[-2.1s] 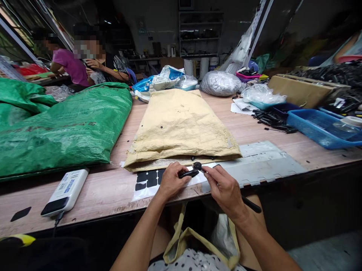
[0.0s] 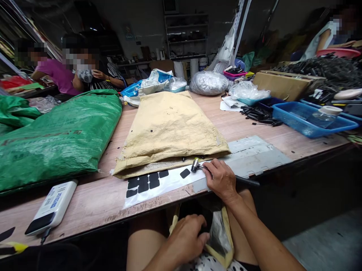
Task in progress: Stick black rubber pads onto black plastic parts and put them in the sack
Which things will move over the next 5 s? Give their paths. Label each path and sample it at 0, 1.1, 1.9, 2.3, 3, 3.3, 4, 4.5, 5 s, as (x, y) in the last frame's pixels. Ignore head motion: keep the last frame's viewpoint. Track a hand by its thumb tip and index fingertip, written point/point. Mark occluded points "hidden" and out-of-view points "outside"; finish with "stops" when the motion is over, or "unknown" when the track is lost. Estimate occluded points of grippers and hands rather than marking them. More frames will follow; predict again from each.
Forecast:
small mallet with black handle: (196, 165) (195, 165) (183, 171) (178, 174) (192, 164) stops
black plastic part: hidden (176, 167) (177, 176) (174, 177) (179, 173) (180, 172) (187, 183) hidden hidden
left hand: (206, 234)/(208, 228) (177, 169)/(177, 166) (179, 179)/(178, 175) (179, 179)/(177, 177) (177, 172)/(178, 176) (175, 169)/(173, 179) (183, 180)/(181, 192) (197, 236)/(198, 227) (187, 157)/(190, 156)
right hand: (205, 168)/(204, 166) (205, 169)/(204, 166) (194, 176)/(189, 171) (189, 178)/(184, 172) (202, 168)/(198, 165) stops

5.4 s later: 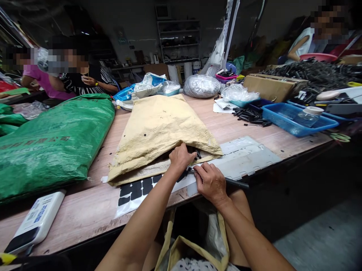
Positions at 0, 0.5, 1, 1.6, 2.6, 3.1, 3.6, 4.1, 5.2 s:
small mallet with black handle: (191, 169) (187, 170) (188, 165) (175, 180) (193, 165) stops
black plastic part: (196, 154) (172, 162) (172, 180) (169, 182) (175, 177) (176, 177) (175, 178) hidden hidden
left hand: (194, 153)/(187, 152) (173, 166)/(173, 163) (174, 184)/(176, 179) (175, 183)/(176, 181) (172, 178)/(176, 179) (172, 176)/(174, 183) (172, 178)/(171, 188) (191, 234)/(194, 231) (196, 152)/(192, 149)
right hand: (197, 173)/(195, 169) (196, 173)/(195, 169) (198, 172)/(194, 167) (188, 184)/(180, 178) (203, 170)/(200, 166) stops

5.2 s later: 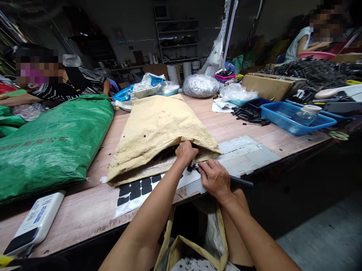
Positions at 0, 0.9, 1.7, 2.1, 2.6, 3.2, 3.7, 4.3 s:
small mallet with black handle: (191, 167) (188, 164) (181, 171) (190, 166) stops
black plastic part: hidden (175, 181) (174, 180) (175, 180) (177, 176) (201, 217) hidden hidden
left hand: (195, 151)/(191, 149) (175, 184)/(177, 179) (175, 184)/(177, 179) (175, 184)/(176, 179) (173, 175)/(173, 184) (193, 214)/(194, 218) (192, 233)/(194, 231) (166, 150)/(169, 147)
right hand: (201, 169)/(199, 165) (197, 173)/(192, 167) (193, 180)/(186, 171) (201, 170)/(197, 166) (201, 170)/(200, 166) stops

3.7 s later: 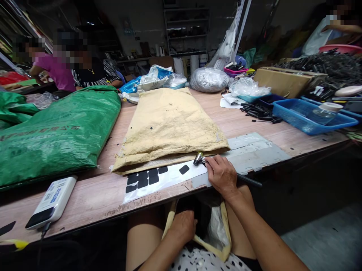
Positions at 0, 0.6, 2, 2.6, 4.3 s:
small mallet with black handle: (199, 159) (198, 159) (191, 160) (188, 162) (199, 159)
left hand: (195, 223)/(196, 222) (173, 143)/(176, 141) (182, 174)/(183, 170) (182, 174)/(183, 170) (198, 225)/(199, 219)
right hand: (207, 164)/(206, 160) (207, 164)/(206, 160) (201, 168)/(196, 161) (198, 171)/(192, 164) (207, 163)/(206, 159)

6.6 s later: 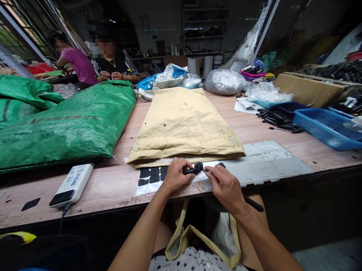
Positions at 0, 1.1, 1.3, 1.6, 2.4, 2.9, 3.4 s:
small mallet with black handle: (199, 167) (207, 158) stops
black plastic part: (191, 172) (192, 170) (193, 166) (193, 166) (218, 217) hidden hidden
left hand: (192, 175)/(192, 171) (193, 172)/(192, 172) (191, 166)/(190, 174) (190, 164)/(188, 174) (216, 219)/(213, 222) (203, 237)/(202, 228) (173, 151)/(174, 150)
right hand: (209, 173)/(204, 168) (218, 164)/(214, 159) stops

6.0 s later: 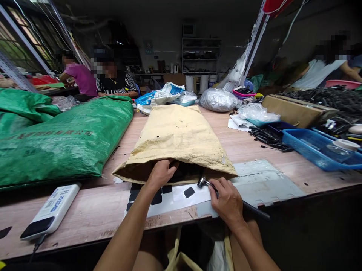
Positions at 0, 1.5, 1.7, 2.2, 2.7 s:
small mallet with black handle: (202, 181) (189, 190) (186, 191) (191, 191) (206, 182)
right hand: (212, 186)/(210, 181) (200, 199)/(194, 192) (197, 200)/(191, 192) (202, 198)/(197, 191) (215, 186)/(214, 183)

